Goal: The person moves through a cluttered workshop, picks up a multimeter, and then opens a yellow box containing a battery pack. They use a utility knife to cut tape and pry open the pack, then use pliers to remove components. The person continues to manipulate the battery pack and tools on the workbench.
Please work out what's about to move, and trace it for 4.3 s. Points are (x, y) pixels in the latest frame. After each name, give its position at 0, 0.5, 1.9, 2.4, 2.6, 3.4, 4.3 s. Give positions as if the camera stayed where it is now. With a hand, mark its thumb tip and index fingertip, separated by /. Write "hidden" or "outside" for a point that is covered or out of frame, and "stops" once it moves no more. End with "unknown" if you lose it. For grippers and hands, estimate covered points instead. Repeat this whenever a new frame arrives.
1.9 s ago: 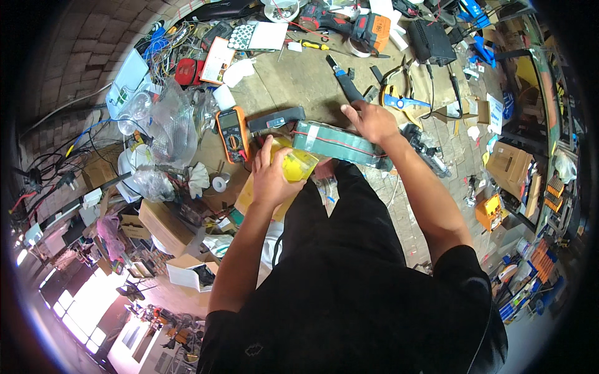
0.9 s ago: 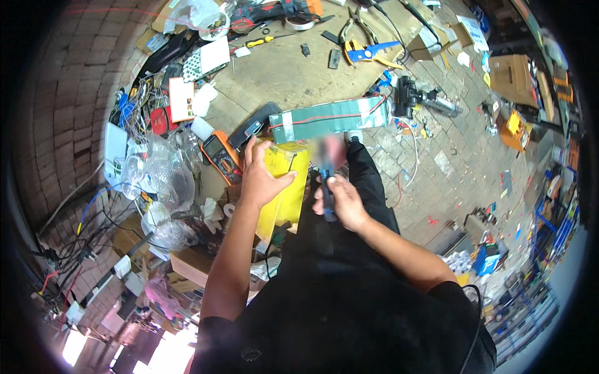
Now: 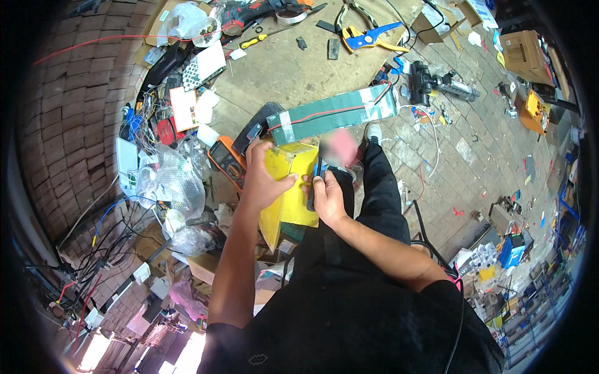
yellow box casing: (289, 189) (290, 189) (292, 188) (293, 190) (291, 191) (301, 190) (303, 192)
right hand: (316, 178)/(311, 178) (310, 179)/(309, 177) (304, 172)/(305, 181) (300, 169)/(306, 175) (301, 173)/(308, 179) (304, 164)/(311, 179) (301, 162)/(311, 176)

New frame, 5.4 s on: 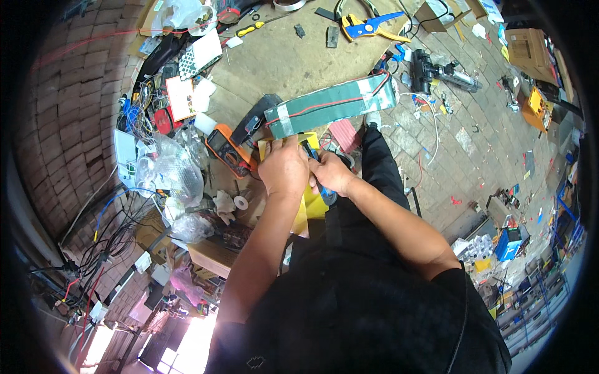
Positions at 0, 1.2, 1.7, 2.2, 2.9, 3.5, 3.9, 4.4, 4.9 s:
yellow box casing: (302, 189) (302, 166) (306, 170) (305, 175) (306, 193) (276, 212) (284, 217) (285, 225) (284, 223)
blue and black utility knife: (318, 168) (313, 184) (312, 188) (312, 185) (329, 186) (345, 160) (347, 142) (369, 110) (253, 65)
left hand: (299, 149)/(293, 136) (298, 151)/(295, 146) (294, 150)/(291, 146) (291, 150)/(289, 147) (297, 149)/(288, 139) (275, 171)/(273, 144) (293, 171)/(276, 146) (318, 214)/(293, 207) (345, 236)/(339, 233)
right hand: (306, 160)/(307, 166) (301, 151)/(300, 169) (301, 152)/(300, 174) (300, 149)/(301, 174) (312, 171)/(322, 190) (334, 173)/(341, 166) (345, 158)/(348, 148) (360, 136)/(361, 127) (239, 31)/(219, 15)

